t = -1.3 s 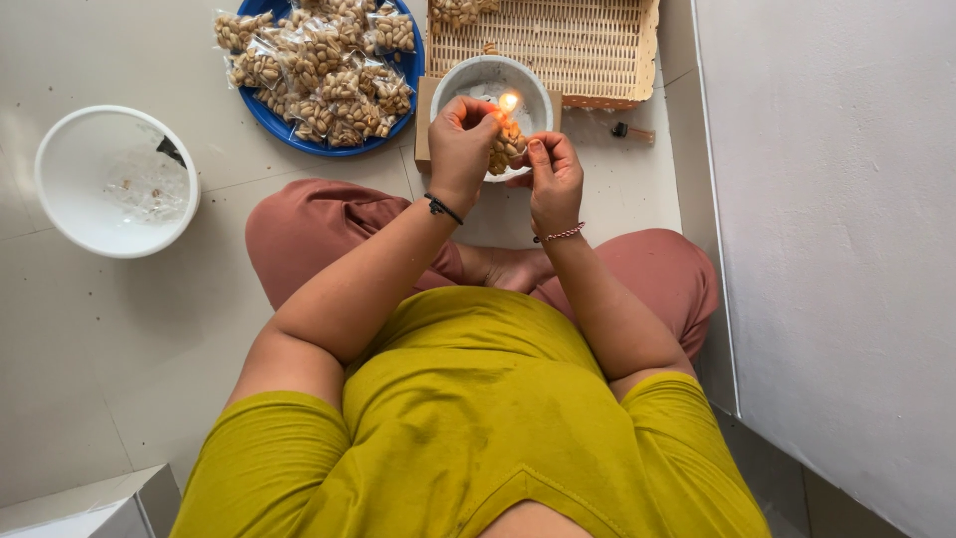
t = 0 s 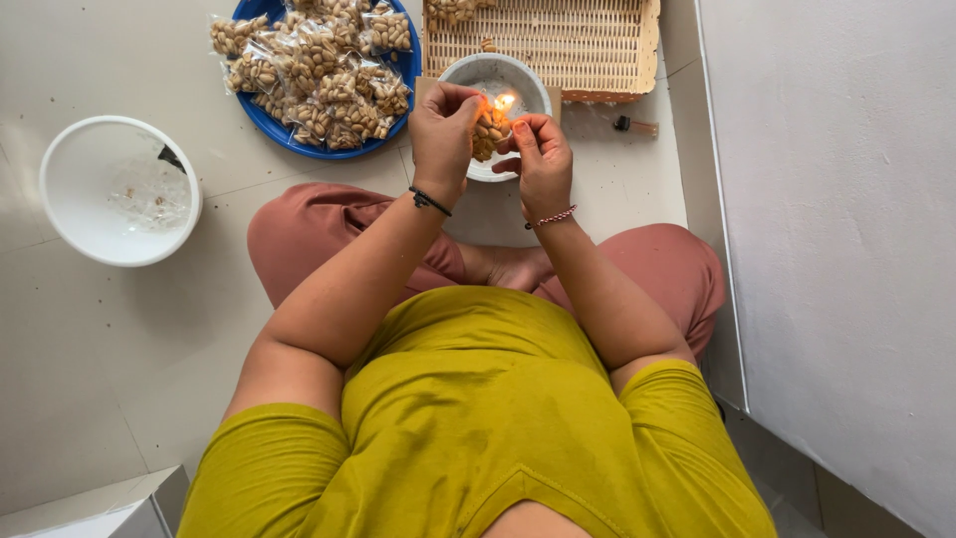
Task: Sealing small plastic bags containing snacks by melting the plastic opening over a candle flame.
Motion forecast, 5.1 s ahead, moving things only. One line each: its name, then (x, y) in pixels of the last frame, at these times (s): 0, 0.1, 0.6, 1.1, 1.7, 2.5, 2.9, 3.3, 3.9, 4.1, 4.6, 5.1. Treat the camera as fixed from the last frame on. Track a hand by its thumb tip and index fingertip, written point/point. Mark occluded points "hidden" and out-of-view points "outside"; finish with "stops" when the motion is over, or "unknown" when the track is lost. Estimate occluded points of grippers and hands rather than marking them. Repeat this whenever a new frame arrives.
small clear plastic bag of peanuts: (491, 133) (490, 133) (499, 133) (501, 136) (482, 128) (485, 125) (482, 122) (476, 121) (473, 117) (470, 120) (483, 165) (484, 154)
left hand: (476, 101)/(477, 99) (475, 102)/(476, 99) (482, 105)/(483, 104) (485, 111)/(487, 105) (465, 99)/(466, 95) (468, 95)/(468, 95) (464, 92)/(465, 92) (459, 92)/(458, 96) (457, 89)/(455, 89) (455, 94)/(452, 94) (477, 142)/(471, 143) (488, 129)/(485, 126)
right hand: (519, 127)/(514, 125) (520, 127)/(514, 124) (527, 128)/(522, 127) (529, 132)/(523, 131) (514, 119)/(510, 121) (518, 117)/(514, 121) (516, 113)/(512, 117) (511, 113)/(506, 119) (533, 133)/(530, 136) (535, 138)/(530, 139) (510, 156)/(506, 155) (532, 137)/(518, 134)

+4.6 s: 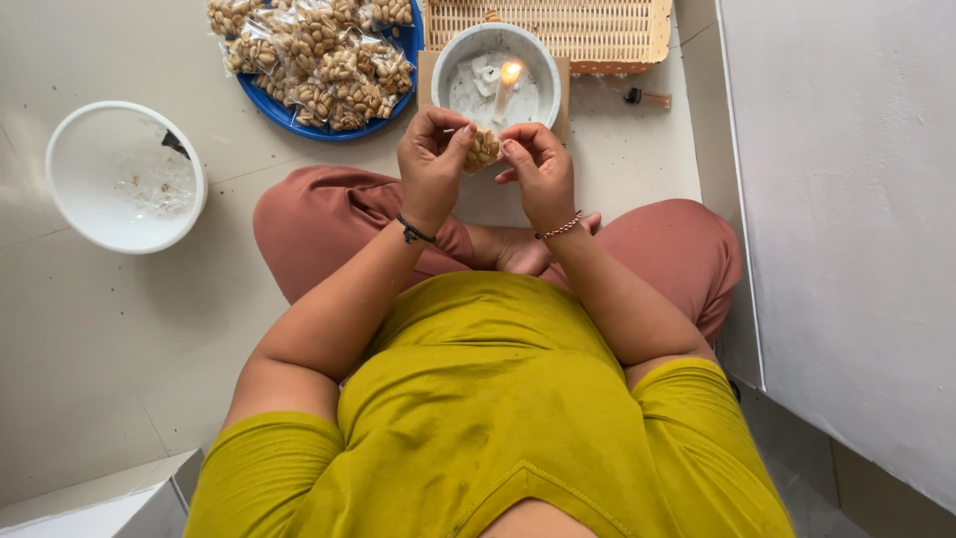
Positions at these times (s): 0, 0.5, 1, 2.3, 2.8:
small clear plastic bag of peanuts: (481, 148) (482, 137) (480, 102) (481, 125) (475, 176)
left hand: (473, 124)/(467, 126) (484, 110)/(481, 107) (468, 88)/(472, 80) (475, 114)/(472, 104) (473, 160)/(473, 158)
right hand: (509, 138)/(505, 137) (531, 117)/(517, 114) (544, 128)/(535, 120) (532, 129)/(524, 120) (481, 164)/(482, 166)

